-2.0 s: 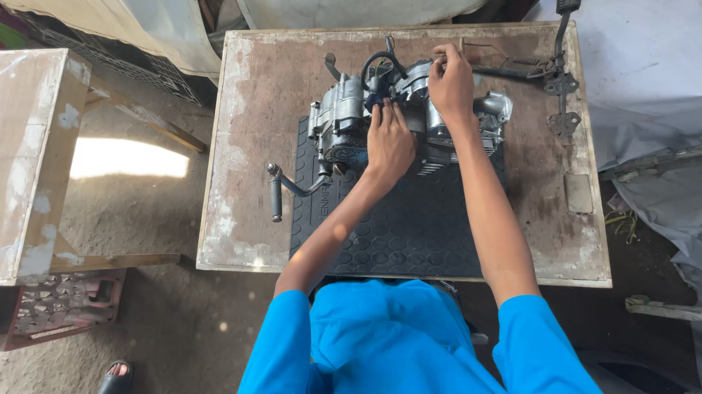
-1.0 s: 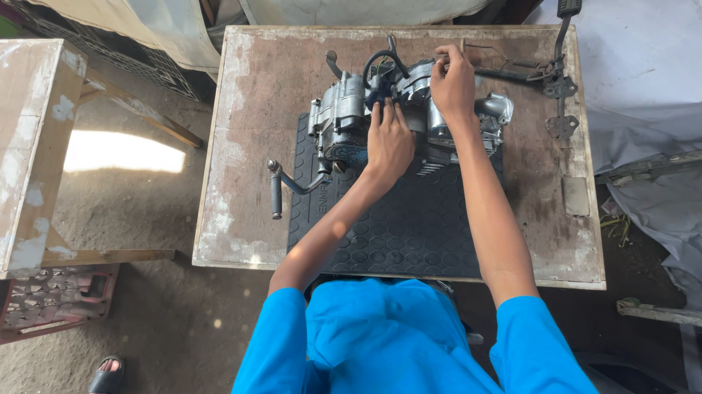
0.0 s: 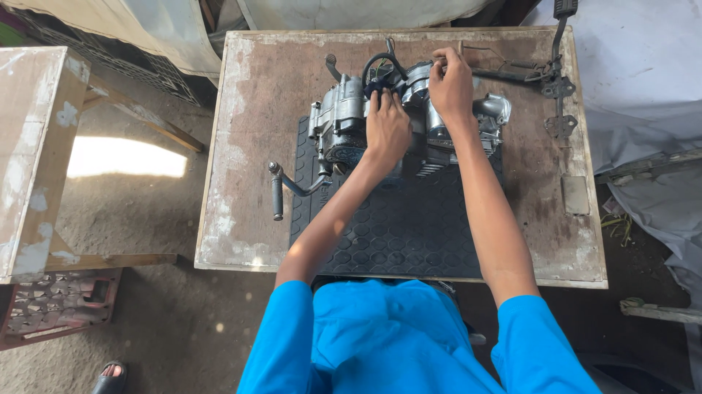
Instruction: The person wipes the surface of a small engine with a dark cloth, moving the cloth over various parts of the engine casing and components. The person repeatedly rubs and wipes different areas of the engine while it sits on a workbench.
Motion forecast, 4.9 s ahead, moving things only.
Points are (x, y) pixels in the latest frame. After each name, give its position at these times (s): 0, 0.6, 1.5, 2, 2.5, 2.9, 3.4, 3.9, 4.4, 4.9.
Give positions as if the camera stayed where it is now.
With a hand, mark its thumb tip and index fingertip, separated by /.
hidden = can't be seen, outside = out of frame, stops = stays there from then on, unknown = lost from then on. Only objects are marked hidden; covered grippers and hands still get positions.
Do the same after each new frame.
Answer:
left hand: (407, 120)/(392, 92) (405, 121)/(391, 95) (406, 135)/(390, 104) (411, 140)/(392, 109) (410, 137)/(392, 108) (408, 117)/(391, 88) (409, 117)/(390, 87) (413, 118)/(389, 81) (406, 118)/(386, 87) (406, 119)/(386, 97)

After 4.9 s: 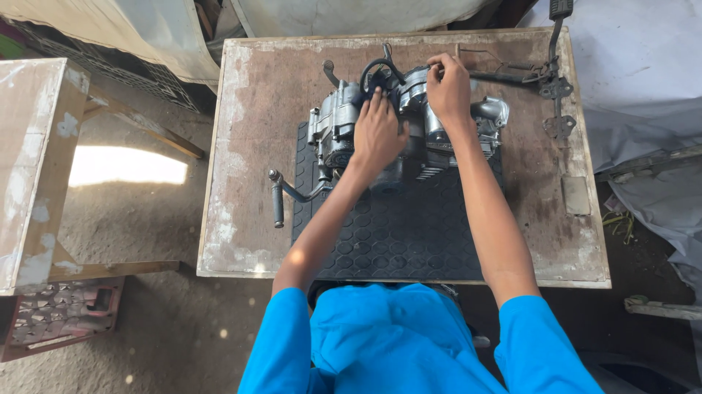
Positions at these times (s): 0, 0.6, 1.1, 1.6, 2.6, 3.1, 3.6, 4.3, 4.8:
dark navy cloth: (375, 84) (374, 84) (374, 86) (374, 96) (376, 107) (377, 106) (376, 101) (377, 89) (376, 97)
left hand: (405, 123)/(384, 101) (405, 115)/(385, 92) (405, 119)/(384, 97) (410, 128)/(386, 105) (410, 141)/(391, 110) (408, 140)/(392, 111) (409, 139)/(390, 109) (413, 123)/(389, 98) (414, 131)/(391, 106)

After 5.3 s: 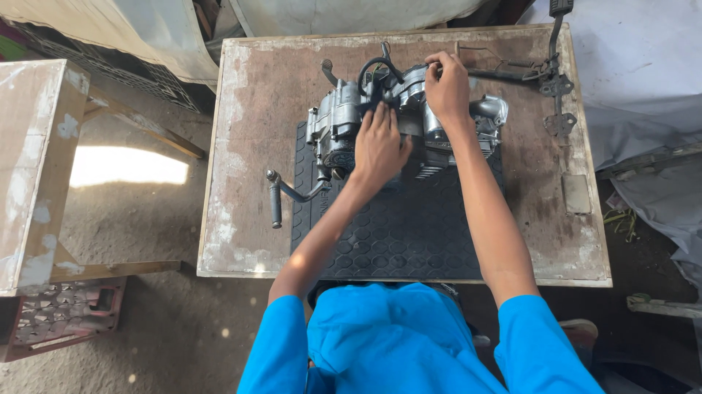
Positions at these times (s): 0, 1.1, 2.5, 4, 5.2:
dark navy cloth: (372, 104) (373, 104) (376, 89) (375, 85) (376, 80)
left hand: (407, 136)/(388, 110) (408, 139)/(385, 111) (411, 126)/(388, 96) (410, 114)/(386, 94) (410, 121)/(381, 101)

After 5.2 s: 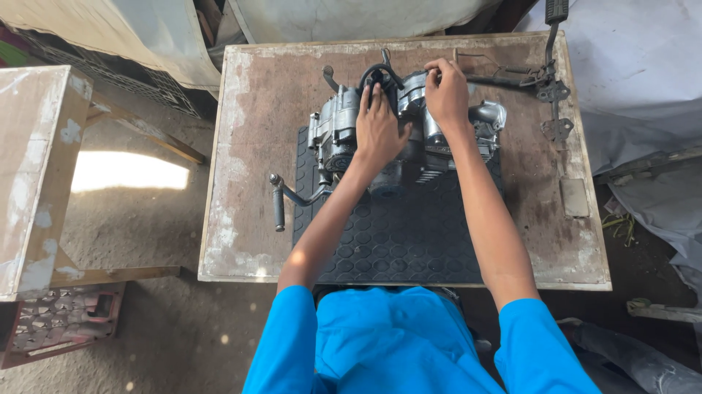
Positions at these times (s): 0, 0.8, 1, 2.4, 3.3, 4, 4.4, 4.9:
dark navy cloth: (375, 84) (372, 108) (375, 98) (375, 98) (375, 92) (380, 91) stops
left hand: (409, 124)/(380, 105) (407, 151)/(381, 121) (410, 134)/(383, 117) (410, 137)/(382, 109) (408, 124)/(382, 104) (408, 128)/(386, 102) (409, 118)/(387, 98) (410, 124)/(386, 99)

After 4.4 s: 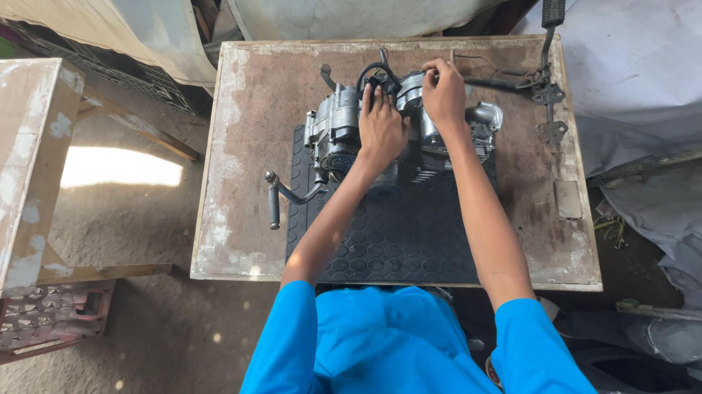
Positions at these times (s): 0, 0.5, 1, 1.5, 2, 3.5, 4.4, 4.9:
dark navy cloth: (377, 85) (377, 86) (379, 98) (381, 108) (381, 107) (379, 90) (380, 96) (377, 89)
left hand: (407, 118)/(384, 97) (407, 124)/(384, 98) (403, 133)/(386, 104) (410, 143)/(386, 113) (408, 144)/(386, 113) (403, 126)/(384, 97) (410, 122)/(391, 116) (402, 117)/(385, 93)

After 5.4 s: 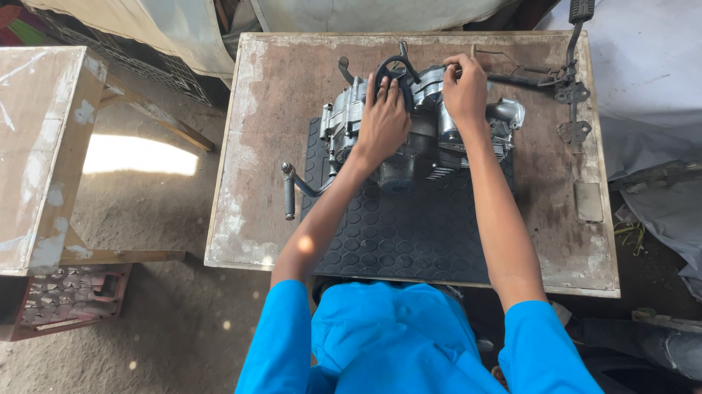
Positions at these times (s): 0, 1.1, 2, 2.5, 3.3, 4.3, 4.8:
left hand: (406, 114)/(393, 88) (428, 122)/(402, 106) (426, 123)/(405, 92) (424, 126)/(404, 97) (416, 123)/(403, 99) (426, 124)/(403, 99) (417, 119)/(403, 98)

